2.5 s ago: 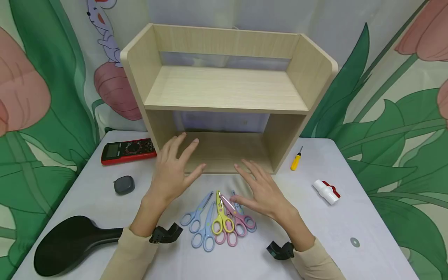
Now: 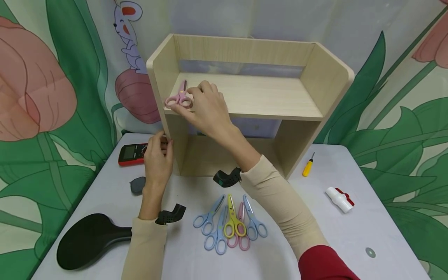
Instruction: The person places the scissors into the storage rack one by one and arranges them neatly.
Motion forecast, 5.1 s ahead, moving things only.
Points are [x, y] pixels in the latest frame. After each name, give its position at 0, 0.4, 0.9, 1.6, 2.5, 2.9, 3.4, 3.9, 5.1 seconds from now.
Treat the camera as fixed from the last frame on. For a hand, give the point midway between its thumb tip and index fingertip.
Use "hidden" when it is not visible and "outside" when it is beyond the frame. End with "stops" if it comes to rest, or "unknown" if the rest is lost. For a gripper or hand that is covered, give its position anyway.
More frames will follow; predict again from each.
yellow scissors: [233, 218] [233, 218] [233, 218] [233, 214] [217, 138] [207, 102] [204, 96] stops
right hand: [182, 103] [196, 144] [224, 199] [237, 228] [219, 153] [210, 112] [203, 102] [209, 123] [210, 224]

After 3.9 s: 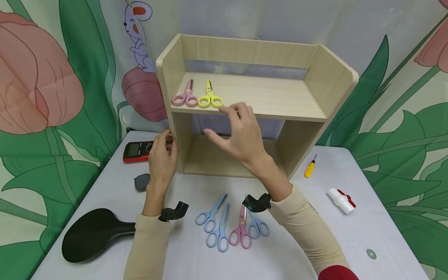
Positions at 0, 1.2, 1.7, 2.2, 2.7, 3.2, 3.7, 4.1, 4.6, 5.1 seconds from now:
blue scissors: [211, 213] [208, 215] [208, 206] [208, 206] [217, 174] [237, 112] [235, 98] stops
right hand: [215, 121] [212, 222] [217, 217] [218, 218] [227, 186] [245, 127] [244, 105] [244, 103] [243, 139] [248, 187]

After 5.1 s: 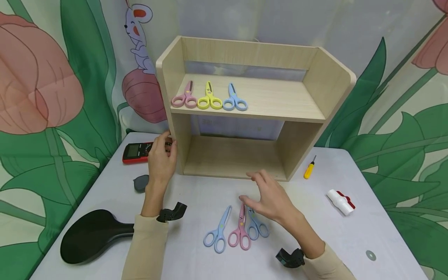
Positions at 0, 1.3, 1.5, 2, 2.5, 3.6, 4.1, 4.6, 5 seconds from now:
blue scissors: [254, 221] [254, 210] [253, 205] [254, 166] [265, 108] [259, 100] stops
right hand: [247, 188] [260, 221] [258, 216] [257, 180] [267, 119] [259, 127] [249, 175] [246, 210] [244, 228]

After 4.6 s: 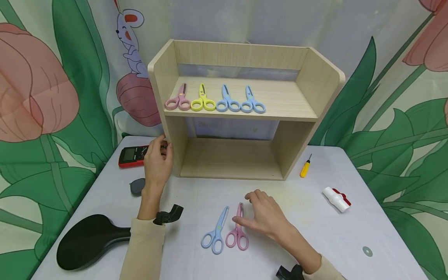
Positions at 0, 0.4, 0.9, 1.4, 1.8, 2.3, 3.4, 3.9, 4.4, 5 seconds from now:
pink scissors: [238, 229] [238, 228] [234, 217] [234, 212] [237, 186] [263, 129] [274, 103] stops
right hand: [243, 210] [241, 228] [239, 231] [240, 223] [241, 200] [266, 144] [278, 107] [264, 138] [240, 176] [223, 203]

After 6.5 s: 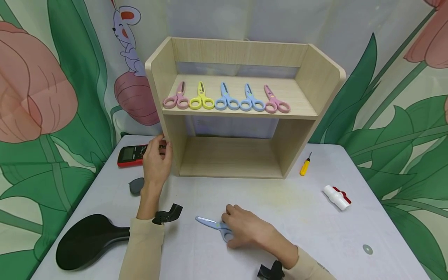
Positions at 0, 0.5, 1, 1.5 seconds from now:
blue scissors: [219, 227] [225, 200] [269, 131] [302, 106]
right hand: [230, 235] [233, 210] [275, 145] [303, 118]

